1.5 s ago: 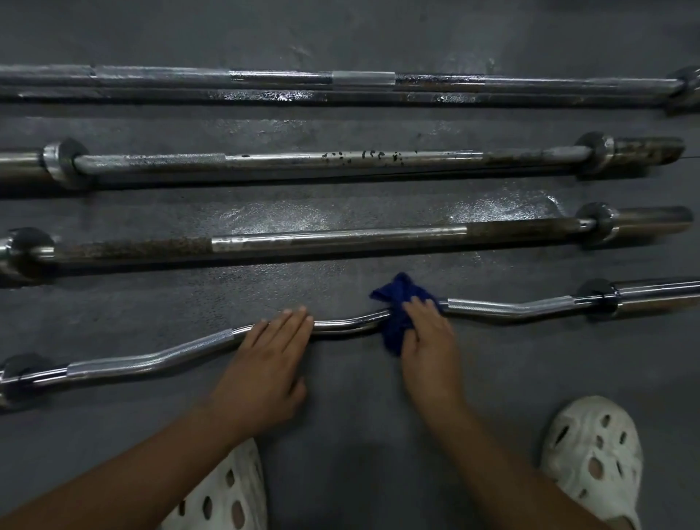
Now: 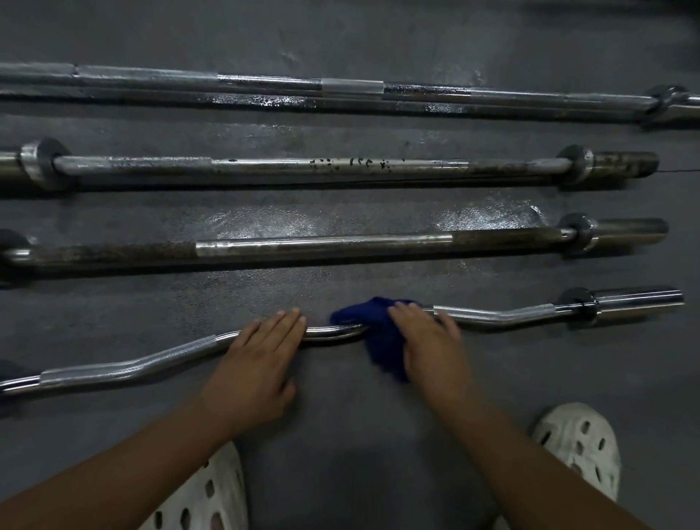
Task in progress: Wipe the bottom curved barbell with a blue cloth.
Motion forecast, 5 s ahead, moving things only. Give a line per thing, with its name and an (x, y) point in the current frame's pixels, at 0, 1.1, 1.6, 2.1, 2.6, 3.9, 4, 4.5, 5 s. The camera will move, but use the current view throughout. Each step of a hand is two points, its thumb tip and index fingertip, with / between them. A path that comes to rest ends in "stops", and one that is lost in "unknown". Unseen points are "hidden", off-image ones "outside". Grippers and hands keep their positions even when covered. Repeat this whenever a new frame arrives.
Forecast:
blue cloth: (381, 331) (435, 297) (524, 315) (526, 292) (471, 307) (441, 312) (463, 306) (471, 310) (493, 311)
left hand: (285, 386)/(294, 327) (309, 354)/(317, 266) (342, 344)/(335, 209) (417, 330)/(406, 256) (405, 374)/(399, 305) (411, 356)/(398, 296) (410, 353)/(395, 295) (410, 360)/(397, 304) (403, 390)/(403, 325)
right hand: (414, 345)/(396, 310) (474, 324)/(452, 267) (556, 354)/(536, 289) (555, 322)/(543, 268) (500, 336)/(483, 294) (439, 322)/(420, 303) (479, 302)/(460, 282) (481, 329)/(466, 309) (472, 352)/(467, 311)

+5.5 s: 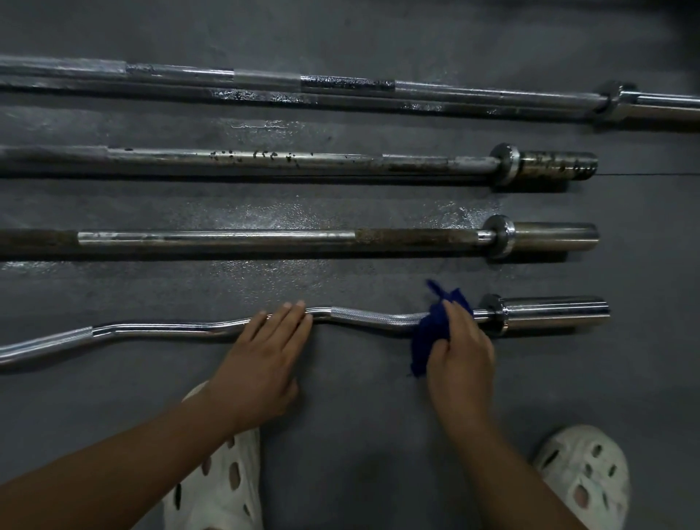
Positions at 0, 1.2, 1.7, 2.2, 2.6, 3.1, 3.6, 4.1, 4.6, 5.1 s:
blue cloth: (437, 326) (464, 321) (465, 323) (448, 319) (402, 317) (330, 294) (302, 320) (272, 297) (288, 344) (281, 338)
chrome curved barbell: (215, 329) (218, 328) (219, 328) (217, 330) (216, 331) (209, 329) (212, 329) (207, 330) (188, 360) (152, 379)
left hand: (284, 391)/(300, 324) (301, 387)/(326, 321) (303, 387)/(325, 322) (300, 384)/(318, 320) (275, 387)/(294, 323) (260, 388)/(274, 325) (247, 382)/(259, 324) (225, 385)/(238, 320) (174, 374)/(177, 285) (3, 446)/(41, 336)
right hand: (446, 348)/(445, 306) (462, 345)/(472, 301) (463, 355)/(466, 313) (419, 350)/(417, 309) (382, 347)/(379, 307) (365, 295)/(350, 284) (325, 333)/(311, 302) (262, 340)/(260, 316) (326, 331)/(319, 313) (306, 331)/(279, 318)

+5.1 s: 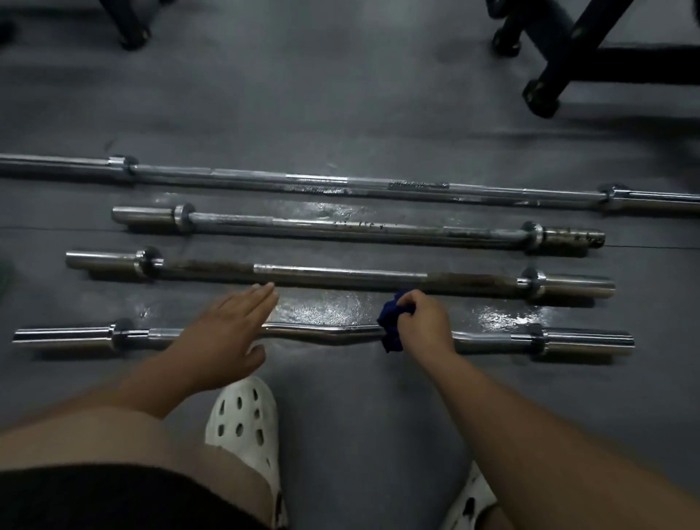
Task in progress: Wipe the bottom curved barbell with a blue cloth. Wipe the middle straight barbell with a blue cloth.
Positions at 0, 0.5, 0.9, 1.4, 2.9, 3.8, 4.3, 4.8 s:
blue cloth: (394, 321) (375, 320) (353, 331) (313, 327) (333, 379) (338, 395) (352, 307) (387, 243)
chrome curved barbell: (326, 331) (332, 331) (330, 331) (333, 332) (329, 384) (321, 392) (333, 411) (333, 411)
left hand: (262, 349)/(271, 301) (273, 334)/(286, 293) (280, 356)/(284, 322) (264, 364)/(269, 331) (274, 417)/(298, 375) (246, 388)/(260, 334) (314, 328)/(305, 280) (221, 274)/(227, 182)
right hand: (409, 318)/(394, 307) (366, 356)/(371, 322) (359, 362)/(366, 323) (327, 342)/(317, 317) (353, 384)/(344, 360) (361, 396)/(354, 375) (354, 334)/(355, 290) (378, 278)/(404, 197)

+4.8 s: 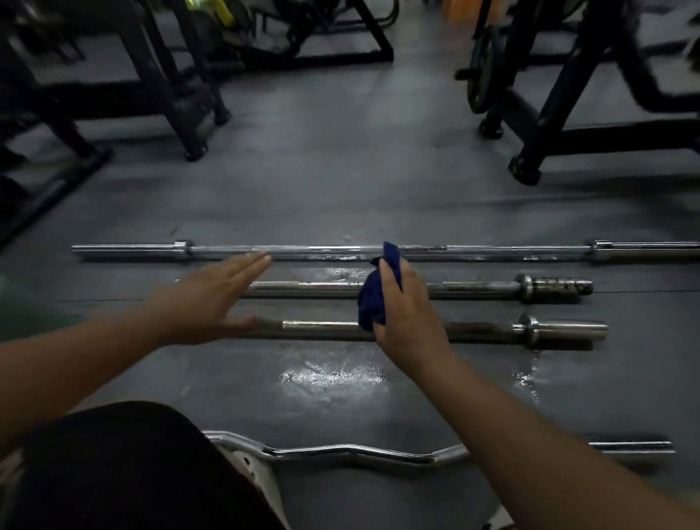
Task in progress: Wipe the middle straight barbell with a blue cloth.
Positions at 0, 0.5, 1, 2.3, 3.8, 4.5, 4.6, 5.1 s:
blue cloth: (377, 293) (380, 296) (370, 321) (435, 311) (431, 306) (467, 315) (470, 318) (491, 329)
left hand: (264, 317)/(269, 258) (286, 316)/(294, 263) (303, 339)/(305, 303) (388, 335)/(369, 293) (380, 320)/(371, 279) (418, 338)/(409, 294) (419, 339)/(410, 297) (423, 335)/(415, 309)
right hand: (373, 319)/(386, 260) (377, 328)/(384, 272) (370, 341)/(373, 298) (433, 326)/(445, 280) (433, 315)/(443, 279) (466, 324)/(484, 285) (470, 327)/(489, 290) (509, 325)/(518, 304)

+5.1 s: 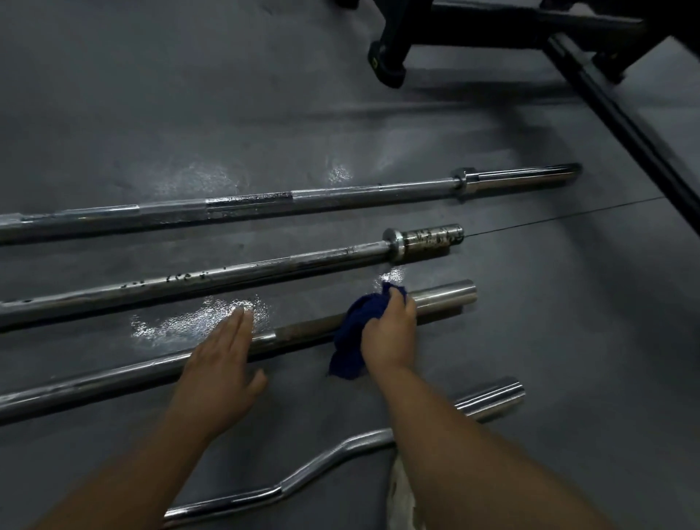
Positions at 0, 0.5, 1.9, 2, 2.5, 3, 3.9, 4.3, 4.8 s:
blue cloth: (359, 330) (368, 329) (355, 321) (365, 326) (379, 315) (352, 321) (335, 314) (333, 306) (365, 307)
left hand: (261, 374)/(246, 320) (321, 366)/(312, 318) (316, 378)/(309, 335) (316, 377)/(310, 333) (316, 378)/(310, 334) (311, 379)/(306, 334) (294, 380)/(289, 333) (271, 387)/(267, 340) (260, 390)/(257, 344)
right hand: (381, 323)/(391, 288) (381, 334)/(388, 303) (360, 337)/(364, 301) (372, 334)/(382, 299) (377, 327)/(383, 298) (355, 327)/(356, 308) (334, 329)/(333, 309) (312, 335)/(312, 322) (374, 313)/(380, 285)

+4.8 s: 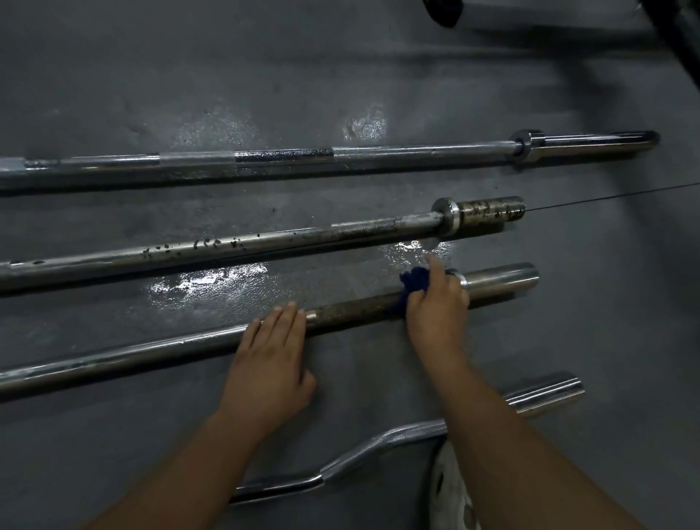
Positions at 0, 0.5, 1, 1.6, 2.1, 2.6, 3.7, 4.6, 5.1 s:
blue cloth: (415, 287) (396, 294) (434, 291) (430, 309) (426, 303) (413, 291) (404, 288) (370, 293) (337, 303)
left hand: (301, 375)/(294, 322) (302, 389)/(296, 322) (301, 384)/(295, 321) stops
right hand: (425, 294)/(433, 264) (380, 310)/(385, 293) (430, 303)/(440, 283) (435, 309)/(437, 300) (426, 298)/(437, 295) (418, 300)/(421, 291) (420, 303)/(419, 288) (370, 309)/(372, 303) (348, 310)/(346, 300)

